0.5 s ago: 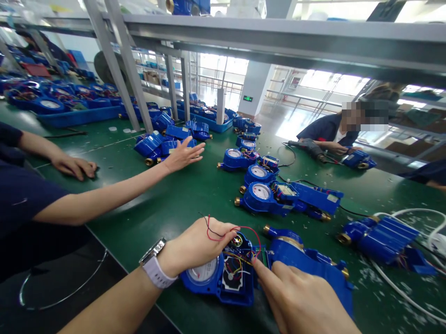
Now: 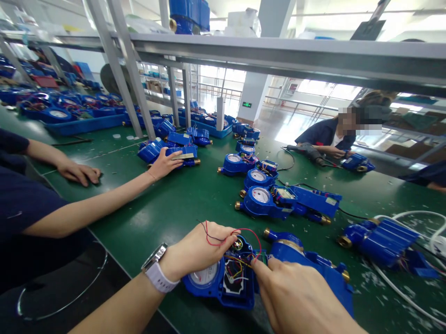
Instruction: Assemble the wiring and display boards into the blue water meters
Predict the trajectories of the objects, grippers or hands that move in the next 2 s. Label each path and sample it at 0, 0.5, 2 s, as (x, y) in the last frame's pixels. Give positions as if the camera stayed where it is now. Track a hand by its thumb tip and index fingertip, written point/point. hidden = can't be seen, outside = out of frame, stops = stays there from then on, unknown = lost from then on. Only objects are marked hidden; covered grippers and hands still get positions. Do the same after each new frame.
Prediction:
right hand: (270, 281)/(256, 281) (273, 286)/(252, 271) (265, 279)/(252, 270)

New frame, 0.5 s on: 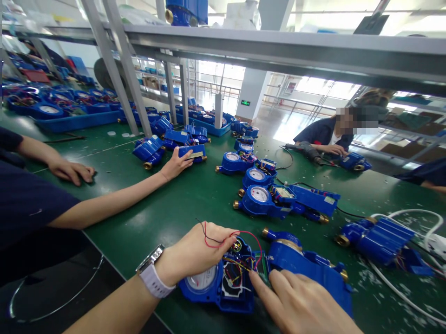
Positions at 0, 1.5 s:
screwdriver with dark green handle: (247, 270) (246, 260)
right hand: (272, 289)/(251, 273) (264, 280)/(250, 271)

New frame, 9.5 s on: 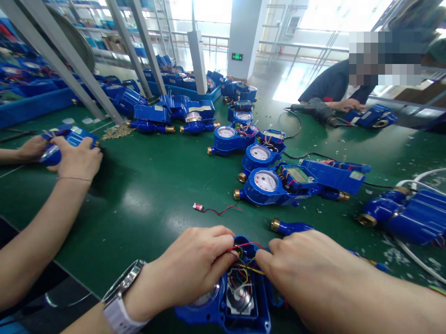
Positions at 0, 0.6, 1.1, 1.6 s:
open blue water meter with wiring: (222, 297) (219, 285) (225, 302) (224, 297)
left hand: (236, 252)/(232, 260) (230, 244)/(234, 254) (231, 263)/(245, 254) (236, 255)/(235, 255)
right hand: (272, 276)/(271, 286) (293, 279)/(275, 287) (285, 281)/(273, 293) (284, 276)/(264, 280)

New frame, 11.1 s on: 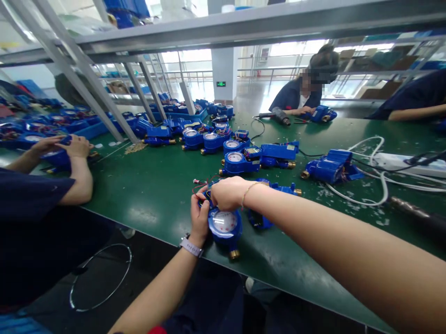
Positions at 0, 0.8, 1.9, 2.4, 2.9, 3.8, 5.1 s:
open blue water meter with wiring: (222, 219) (238, 217) (246, 203) (251, 205) (254, 206) (259, 214) hidden
screwdriver with dark green handle: hidden hidden hidden hidden (247, 212) (261, 209) (337, 219)
left hand: (209, 200)/(207, 200) (234, 232)/(232, 205) (231, 202)/(242, 196) (234, 199)/(244, 198) (237, 199)/(248, 201) (238, 201)/(248, 201) unknown
right hand: (218, 209)/(215, 204) (249, 224)/(246, 227) (252, 219)/(247, 222) (251, 215)/(250, 216) (262, 224)/(255, 224) (281, 218)/(267, 213) (348, 232)/(337, 216)

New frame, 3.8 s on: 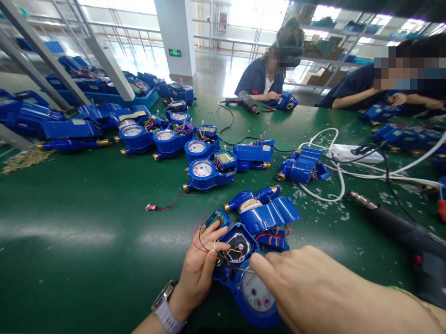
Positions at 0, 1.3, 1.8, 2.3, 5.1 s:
open blue water meter with wiring: (246, 271) hidden (216, 222) hidden (237, 237)
screwdriver with dark green handle: (249, 271) (318, 231) (334, 235) (334, 235) hidden
right hand: (281, 290)/(260, 283) (330, 247)/(317, 227) unknown

